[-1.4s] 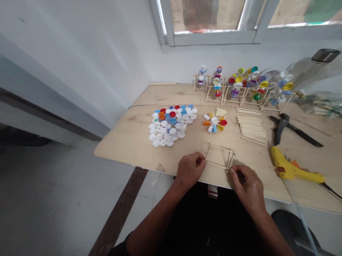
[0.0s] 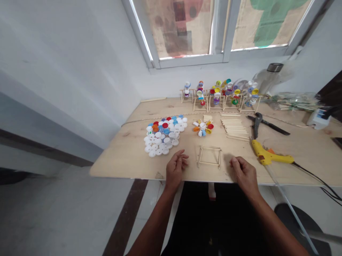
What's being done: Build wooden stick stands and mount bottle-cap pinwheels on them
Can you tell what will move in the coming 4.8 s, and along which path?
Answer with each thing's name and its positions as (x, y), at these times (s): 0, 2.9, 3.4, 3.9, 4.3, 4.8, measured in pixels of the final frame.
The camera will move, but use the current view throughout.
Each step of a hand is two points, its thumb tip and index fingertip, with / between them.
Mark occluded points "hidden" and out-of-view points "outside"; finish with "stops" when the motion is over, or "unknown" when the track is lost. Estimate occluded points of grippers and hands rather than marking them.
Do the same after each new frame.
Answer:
left hand: (183, 157)/(184, 150) (189, 141)/(190, 140) (190, 143)/(190, 142) (190, 145)/(191, 144) (190, 144)/(191, 144) (193, 129)/(194, 124)

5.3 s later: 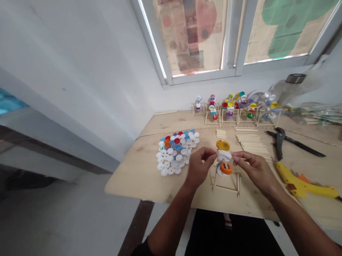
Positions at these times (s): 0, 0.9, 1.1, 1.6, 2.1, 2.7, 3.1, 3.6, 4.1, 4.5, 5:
bottle-cap pinwheel with orange and yellow caps: (224, 158) (230, 174) (229, 175) (227, 174) stops
left hand: (217, 156)/(216, 156) (217, 169)/(219, 172) (216, 170)/(217, 173) (215, 171)/(215, 172) (215, 171)/(215, 172) (215, 171)/(215, 172) (213, 172)/(213, 171) (211, 180)/(212, 177) (213, 184)/(215, 180) (215, 184)/(217, 182) (214, 184)/(217, 184)
right hand: (232, 157)/(229, 159) (240, 175)/(234, 172) (240, 175)/(235, 172) (244, 175)/(238, 171) (247, 177)/(240, 169) (246, 177)/(239, 169) (247, 178)/(242, 170) (249, 184)/(245, 177) (243, 188)/(240, 183) (240, 189)/(237, 187) (240, 189)/(237, 189)

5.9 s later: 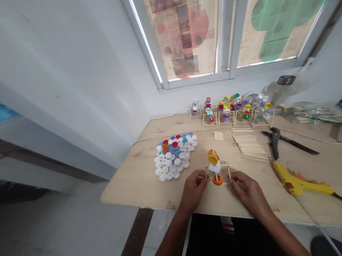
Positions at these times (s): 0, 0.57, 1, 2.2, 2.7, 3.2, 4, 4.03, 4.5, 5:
wooden stick stand: (218, 176) (213, 168) (201, 156) (179, 123) (179, 123) (180, 122) (180, 117) (181, 117) (181, 114) (183, 114)
bottle-cap pinwheel with orange and yellow caps: (215, 167) (209, 161) (197, 146) (176, 117) (177, 117) (177, 118) (178, 112) (178, 112) (179, 109) (180, 109)
left hand: (209, 180)/(208, 180) (206, 174)/(203, 176) (193, 160)/(191, 162) (174, 126)/(173, 127) (173, 126)/(174, 127) (174, 128)/(175, 128) (174, 121)/(176, 121) (175, 121)/(176, 120) (175, 118)/(177, 117) (175, 118)/(176, 116)
right hand: (231, 180)/(228, 181) (226, 171)/(223, 172) (212, 156)/(210, 158) (185, 122)/(184, 125) (185, 122)/(184, 125) (188, 129)/(185, 130) (190, 151)/(187, 154) (190, 151)/(187, 154) unknown

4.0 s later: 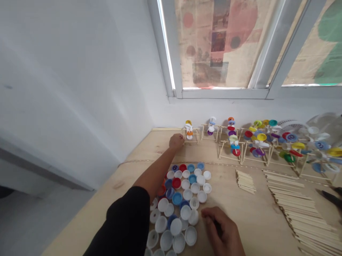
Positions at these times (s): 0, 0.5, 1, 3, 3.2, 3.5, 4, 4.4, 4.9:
left hand: (183, 141)/(184, 140) (184, 137)/(186, 135) (184, 137)/(185, 135) (165, 186)/(165, 176) unknown

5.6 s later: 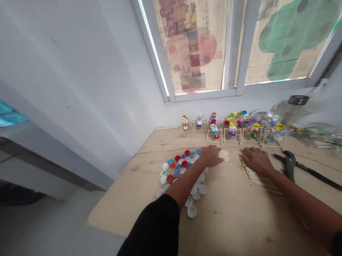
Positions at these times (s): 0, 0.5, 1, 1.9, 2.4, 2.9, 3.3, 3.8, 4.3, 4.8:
white bottle cap with hole: (171, 205) (171, 205) (171, 205) (171, 205) (171, 205) (171, 205) (171, 205) (174, 205) (173, 212) (190, 222)
left hand: (223, 160)/(221, 150) (230, 163)/(227, 154) (235, 167)/(228, 154) (224, 163)/(220, 153) (169, 188)/(165, 177) (172, 180)/(168, 170) (169, 205)/(170, 196) (177, 212)/(176, 198) (177, 215)/(174, 206) (192, 230)/(191, 217)
right hand: (243, 155)/(243, 153) (244, 156)/(243, 154) (244, 159)/(241, 155) (240, 157)/(238, 152) (244, 165)/(241, 160) (237, 203)/(231, 190) (209, 221)/(201, 210) (195, 227)/(192, 215) (196, 222)/(193, 216) (198, 234)/(193, 218)

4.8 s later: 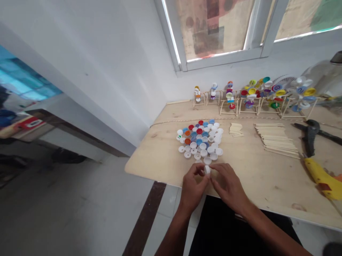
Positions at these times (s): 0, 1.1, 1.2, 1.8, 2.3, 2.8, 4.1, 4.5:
white bottle cap with hole: (207, 170) (215, 169) (214, 169) (226, 172) (235, 165) stops
left hand: (209, 175)/(207, 167) (195, 159)/(196, 161) (195, 158)/(196, 161) (224, 173)/(225, 175) (215, 170)/(220, 169) (231, 170)/(230, 164) (240, 165)/(243, 163) (238, 165)/(239, 164)
right hand: (213, 178)/(209, 168) (217, 173)/(214, 166) (216, 172)/(213, 165) (225, 178)/(223, 165) (235, 166)/(234, 161) (242, 168)/(240, 161) (272, 172)/(263, 167) outside

